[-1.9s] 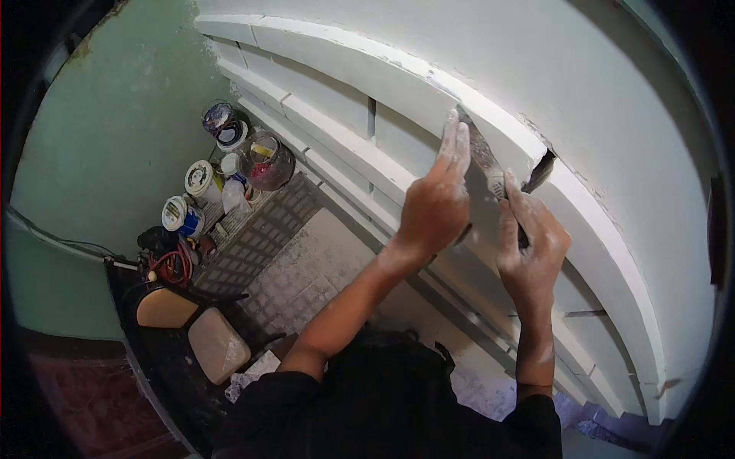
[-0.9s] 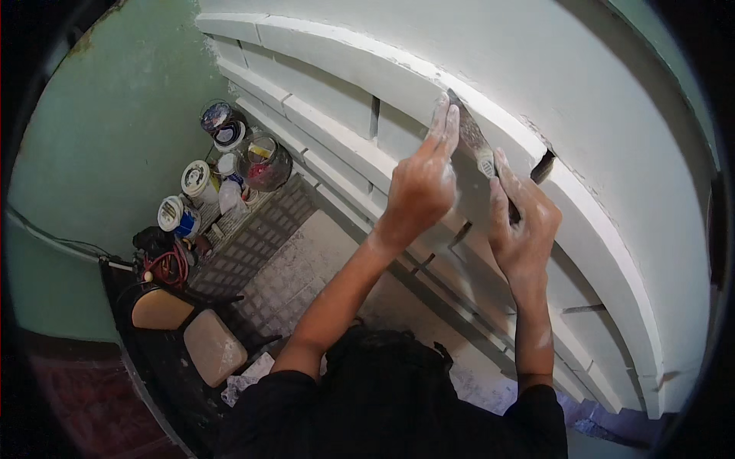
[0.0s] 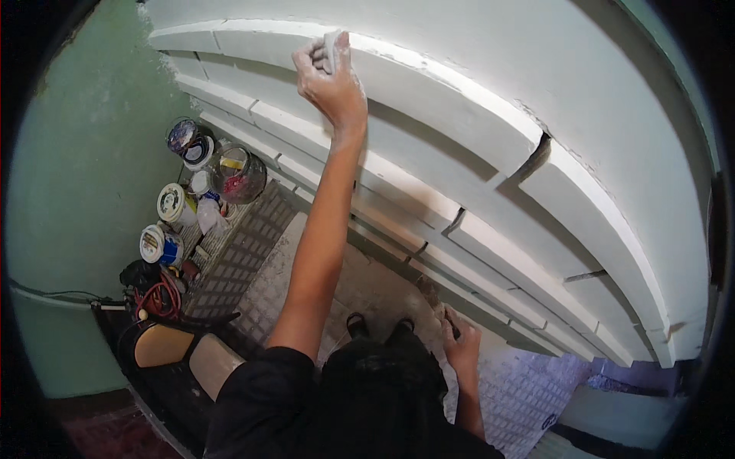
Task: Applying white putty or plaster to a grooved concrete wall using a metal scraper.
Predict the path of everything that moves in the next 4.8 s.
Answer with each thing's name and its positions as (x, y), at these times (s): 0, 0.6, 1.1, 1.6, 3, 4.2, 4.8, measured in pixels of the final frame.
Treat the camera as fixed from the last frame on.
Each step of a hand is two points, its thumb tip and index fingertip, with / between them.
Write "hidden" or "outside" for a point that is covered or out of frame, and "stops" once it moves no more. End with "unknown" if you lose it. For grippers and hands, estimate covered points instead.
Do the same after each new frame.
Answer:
metal scraper with black handle: (441, 310) (464, 307) (465, 315) (466, 308) (625, 178) (600, 195) (475, 168)
folded white sandpaper: (331, 50) (395, 119) (435, 108) (514, 160) (372, 107) (387, 255) (429, 198)
left hand: (347, 35)/(329, 47) (403, 102)/(403, 113) (452, 103)/(452, 108) (505, 147)/(509, 152) (382, 91)/(374, 99) (372, 227)/(383, 226) (417, 185)/(407, 142)
right hand: (445, 325)/(448, 311) (471, 321)/(473, 305) (474, 323)/(473, 309) (479, 317)/(476, 303) (629, 210)/(624, 191) (608, 223)/(610, 197) (496, 191)/(492, 159)

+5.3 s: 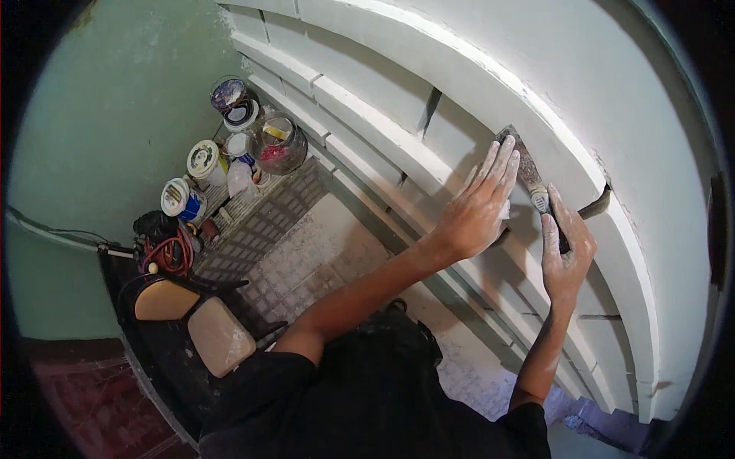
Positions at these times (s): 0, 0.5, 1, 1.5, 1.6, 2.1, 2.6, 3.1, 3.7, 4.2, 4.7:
metal scraper with black handle: (536, 189) (530, 181) (519, 173) (506, 157) (502, 153) (456, 119) (562, 199) (545, 174) (513, 137) (492, 115) (443, 89)
folded white sandpaper: (504, 210) (502, 206) (492, 196) (479, 181) (475, 179) (437, 145) (536, 212) (518, 190) (489, 156) (470, 133) (428, 109)
left hand: (500, 209)/(512, 154) (496, 201)/(507, 153) (487, 191)/(495, 142) (476, 177)/(482, 126) (473, 174)/(477, 124) (436, 138)/(432, 94) (522, 205)/(542, 154) (509, 184)/(521, 136) (482, 154)/(488, 105) (465, 132)/(465, 79) (430, 102)/(416, 51)
right hand: (546, 219)/(552, 190) (542, 210)/(546, 179) (531, 201)/(534, 170) (521, 186)/(520, 153) (516, 181)/(515, 149) (476, 148)/(471, 117) (573, 234)/(578, 199) (559, 207)/(562, 174) (532, 169)/(532, 134) (509, 143)/(504, 108) (464, 121)/(456, 85)

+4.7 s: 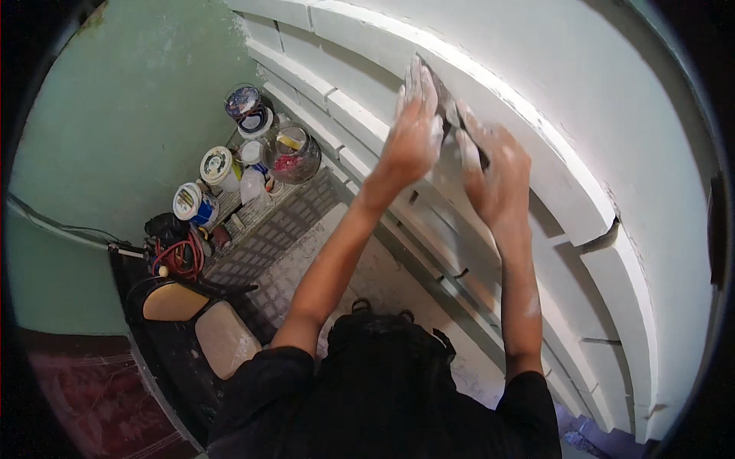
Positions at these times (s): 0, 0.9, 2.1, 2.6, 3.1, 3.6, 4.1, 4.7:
metal scraper with black handle: (451, 112) (470, 147) (424, 264) (441, 265) (425, 255) (398, 244) (393, 233) (390, 249)
folded white sandpaper: (436, 132) (450, 167) (430, 100) (355, 50) (344, 39) (389, 63) (323, 26) (324, 27)
left hand: (438, 124)/(425, 73) (450, 163)/(446, 111) (444, 95)/(433, 75) (354, 46)/(351, 42) (345, 33)/(346, 34) (384, 65)/(386, 60) (329, 18)/(325, 20) (312, 13)/(311, 18)
right hand: (471, 146)/(464, 109) (484, 178)/(479, 145) (432, 279)/(437, 270) (449, 279)/(451, 265) (431, 269)/(434, 261) (404, 260)/(412, 250) (399, 250)/(405, 243) (396, 264)/(403, 254)

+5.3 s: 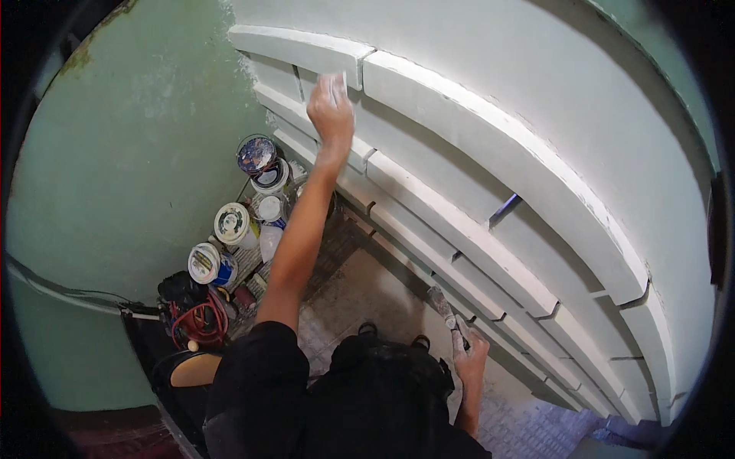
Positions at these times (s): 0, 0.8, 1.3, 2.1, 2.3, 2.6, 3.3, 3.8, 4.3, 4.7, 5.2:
metal scraper with black handle: (449, 319) (453, 322) (446, 316) (491, 253) (513, 224) (521, 207) (503, 198) (471, 170) (463, 162) stops
folded white sandpaper: (338, 87) (352, 64) (370, 91) (411, 212) (436, 214) (441, 216) (430, 212) (452, 188) (450, 183) (445, 183) (443, 180)
left hand: (340, 79)/(339, 82) (362, 52)/(355, 61) (372, 81)/(370, 85) (415, 205)/(419, 210) (440, 208)/(440, 205) (448, 213)/(451, 200) (431, 213)/(438, 192) (452, 193)/(438, 136) (452, 183)/(436, 129) (446, 182)/(435, 127) (444, 180)/(431, 130)
right hand: (457, 333)/(460, 322) (457, 338)/(461, 326) (454, 330)/(457, 316) (497, 286)/(505, 258) (523, 260)/(530, 227) (534, 240)/(537, 205) (519, 233)/(516, 197) (488, 204)/(482, 170) (479, 194)/(472, 160) (473, 191)/(467, 159) (472, 194)/(467, 158)

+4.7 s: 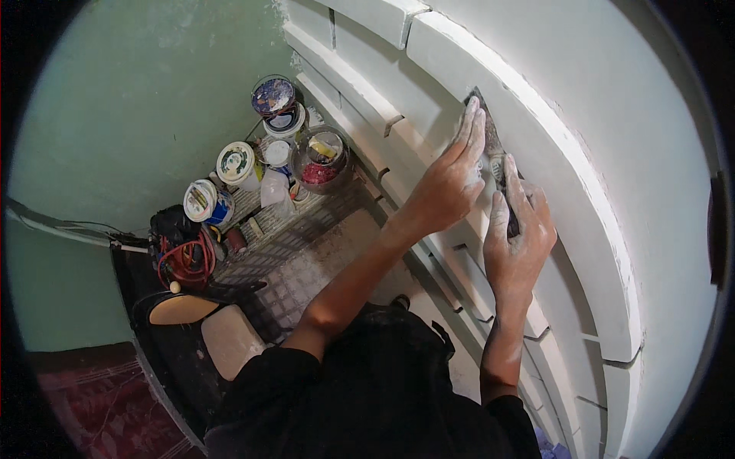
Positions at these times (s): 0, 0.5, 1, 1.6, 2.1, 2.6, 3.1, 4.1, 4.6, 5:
metal scraper with black handle: (495, 158) (494, 158) (488, 158) (481, 142) (486, 146) (496, 177) (487, 164) (477, 146) (496, 164) (496, 177)
folded white sandpaper: (473, 178) (471, 174) (468, 173) (460, 158) (463, 163) (476, 197) (466, 180) (459, 164) (477, 181) (479, 196)
left hand: (474, 177)/(478, 114) (473, 174)/(472, 116) (469, 173)/(472, 114) (461, 161)/(462, 99) (467, 161)/(467, 98) (479, 196)/(482, 135) (469, 183)/(472, 122) (463, 162)/(460, 102) (478, 179)/(479, 120) (479, 188)/(482, 131)
right hand: (502, 198)/(506, 161) (501, 200)/(506, 160) (496, 199)/(500, 161) (489, 182)/(493, 145) (494, 189)/(499, 149) (500, 214)/(508, 180) (495, 201)/(499, 166) (486, 189)/(488, 152) (501, 209)/(506, 165) (495, 217)/(504, 177)

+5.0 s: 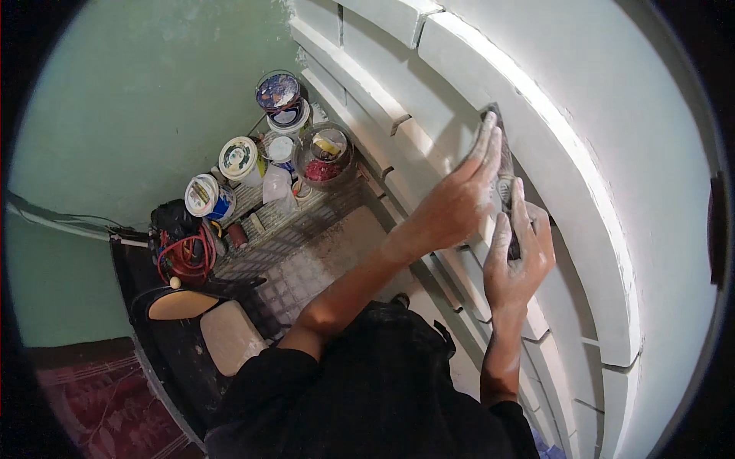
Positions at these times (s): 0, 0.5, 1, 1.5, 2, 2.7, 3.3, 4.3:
metal scraper with black handle: (505, 181) (500, 164) (486, 140) (467, 243) (464, 259) (467, 272) (463, 269) (469, 272)
folded white sandpaper: (487, 200) (481, 179) (457, 114) (428, 55) (440, 47) (378, 49) (458, 82) (477, 97)
left hand: (487, 192)/(493, 135) (485, 178)/(489, 118) (466, 147)/(470, 94) (436, 51)/(432, 51) (459, 55)/(452, 61) (375, 20)/(378, 40) (467, 73)/(453, 73) (490, 114)/(487, 110)
right hand: (502, 221)/(513, 182) (501, 208)/(510, 169) (492, 182)/(498, 144) (470, 265)/(477, 246) (470, 280)/(474, 260) (472, 290)/(475, 272) (469, 287)/(471, 268) (475, 291)/(478, 273)

